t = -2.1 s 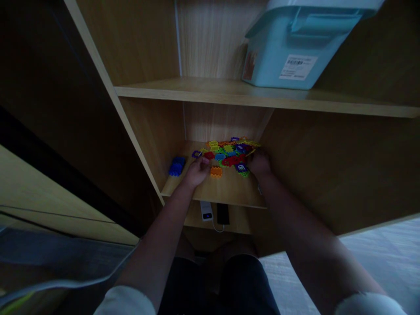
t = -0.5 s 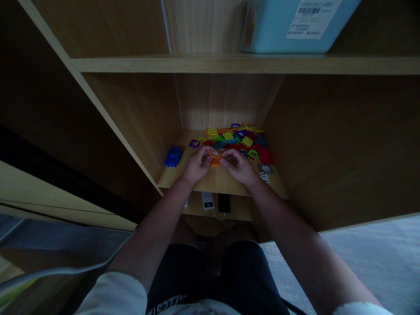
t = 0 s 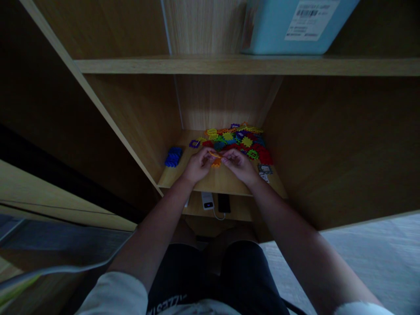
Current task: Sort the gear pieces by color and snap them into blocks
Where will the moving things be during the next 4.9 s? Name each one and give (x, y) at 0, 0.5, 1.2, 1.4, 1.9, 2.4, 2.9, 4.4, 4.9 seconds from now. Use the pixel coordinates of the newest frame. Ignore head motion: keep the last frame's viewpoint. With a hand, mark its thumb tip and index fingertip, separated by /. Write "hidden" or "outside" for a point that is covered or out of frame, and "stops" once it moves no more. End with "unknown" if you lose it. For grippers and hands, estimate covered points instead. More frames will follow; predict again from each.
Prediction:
orange gear piece: hidden hidden hidden hidden hidden hidden (222, 132) (228, 126) (228, 149)
left hand: (215, 158)/(215, 154) (201, 155)/(204, 149) (203, 155)/(206, 151) (203, 156)/(207, 151) (203, 155)/(207, 151) (203, 155)/(206, 152) (200, 152)/(205, 150) (225, 134)/(228, 132) (218, 161)/(223, 158)
right hand: (221, 160)/(224, 159) (218, 162)/(222, 160) (218, 164)/(221, 160) (218, 165)/(220, 160) (219, 165)/(220, 160) (218, 164)/(220, 159) (225, 154)/(224, 158) (225, 153)/(224, 159) (226, 152)/(230, 144)

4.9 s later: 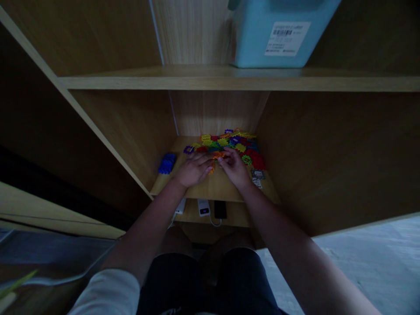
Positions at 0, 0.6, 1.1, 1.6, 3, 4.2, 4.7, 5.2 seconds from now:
orange gear piece: (220, 156) (217, 157) (215, 163) (213, 163) (210, 160) (208, 165) stops
orange gear piece: (217, 153) (214, 154) (213, 155) (213, 157) (208, 151) (198, 148) stops
left hand: (211, 168)/(216, 164) (213, 167)/(215, 160) (211, 164)/(213, 160) (211, 165)/(212, 161) (207, 160)/(209, 156) (194, 157)/(200, 152) stops
right hand: (219, 158)/(223, 150) (220, 159)/(223, 158) (216, 164)/(218, 162) (217, 164)/(216, 164) (215, 164)/(214, 160) (212, 169)/(214, 163) stops

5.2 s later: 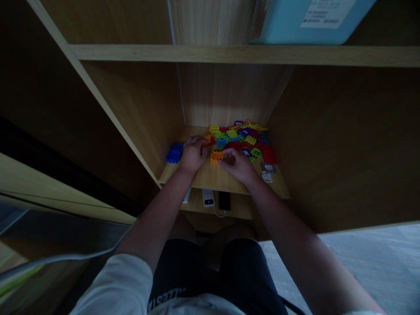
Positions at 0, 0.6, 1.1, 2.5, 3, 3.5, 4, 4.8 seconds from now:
orange gear piece: (208, 139) (208, 139) (208, 139) (225, 154) (228, 155) (221, 150) (218, 153) (217, 154)
left hand: (203, 149)/(209, 143) (203, 149)/(208, 144) (203, 149)/(208, 144) (217, 154)/(220, 148) (220, 155)/(222, 153) (215, 150)/(217, 149) (206, 146)/(211, 143) (206, 149)/(211, 145)
right hand: (220, 161)/(222, 155) (220, 162)/(222, 155) (220, 162)/(222, 155) (227, 156)/(226, 153) (227, 156)/(226, 154) (227, 154)/(225, 151) (223, 158)/(223, 154) (220, 160)/(222, 154)

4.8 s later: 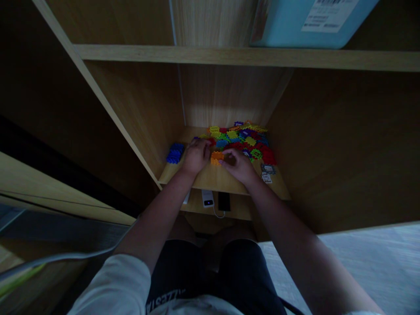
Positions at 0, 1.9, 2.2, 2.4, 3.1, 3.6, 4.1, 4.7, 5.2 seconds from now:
orange gear piece with sticker: hidden hidden hidden hidden (215, 133) (230, 145) (233, 149) (222, 146) (223, 146)
orange gear piece: hidden hidden hidden hidden (211, 131) (223, 144) (218, 149) stops
left hand: (206, 150)/(211, 146) (216, 132)/(214, 130) unknown
right hand: (220, 161)/(222, 155) (230, 149)/(229, 154) (229, 149)/(229, 154) (230, 149)/(230, 155) (230, 150)/(231, 150) (232, 149)/(234, 152) (237, 149)/(235, 147) (224, 157)/(229, 148) (227, 155)/(226, 148)

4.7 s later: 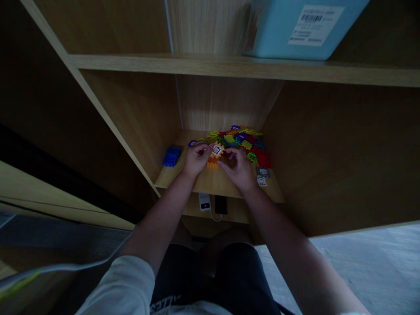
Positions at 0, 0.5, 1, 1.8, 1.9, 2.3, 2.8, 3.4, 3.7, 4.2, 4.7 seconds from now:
orange gear piece with sticker: (217, 151) (217, 151) (217, 151) (210, 158) (210, 158) (210, 159) (209, 160) (212, 163) stops
orange gear piece: (213, 152) (212, 152) (209, 153) (204, 145) (203, 145) (203, 145) (204, 144) (212, 142) (216, 144) (219, 153) (220, 152)
left hand: (215, 146)/(213, 154) (216, 147)/(213, 156) (208, 141)/(211, 150) (196, 139)/(202, 142) (196, 140)/(202, 142) (195, 140)/(202, 142) (196, 139)/(201, 142) (211, 145)/(204, 136) (214, 146)/(210, 142) (215, 147)/(214, 147) (219, 154)/(217, 150)
right hand: (220, 161)/(225, 152) (222, 159)/(222, 152) (221, 159)/(223, 155) (217, 162)/(218, 160) (217, 162)/(218, 160) (217, 163)/(218, 160) (217, 164)/(217, 160) (220, 160)/(222, 155) (223, 158)/(224, 152) (224, 158)/(220, 156) (226, 156)/(224, 155)

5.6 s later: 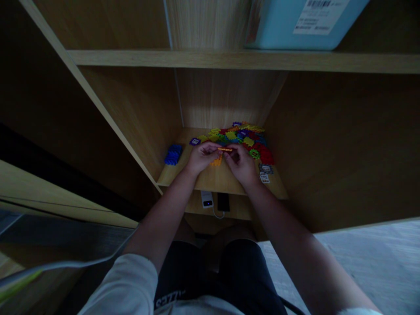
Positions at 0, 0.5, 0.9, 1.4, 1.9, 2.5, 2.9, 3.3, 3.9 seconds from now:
orange gear piece: (224, 150) (225, 151) (225, 151) (223, 149) (217, 153) stops
left hand: (223, 153)/(221, 149) (224, 155)/(221, 150) (224, 155)/(222, 151) (220, 151)/(220, 148) (205, 143)/(210, 147) (209, 146)/(213, 149) stops
right hand: (227, 154)/(226, 149) (229, 154)/(227, 153) (228, 154)/(228, 152) (228, 153)/(226, 150) (222, 157)/(222, 154) (219, 160)/(219, 156) stops

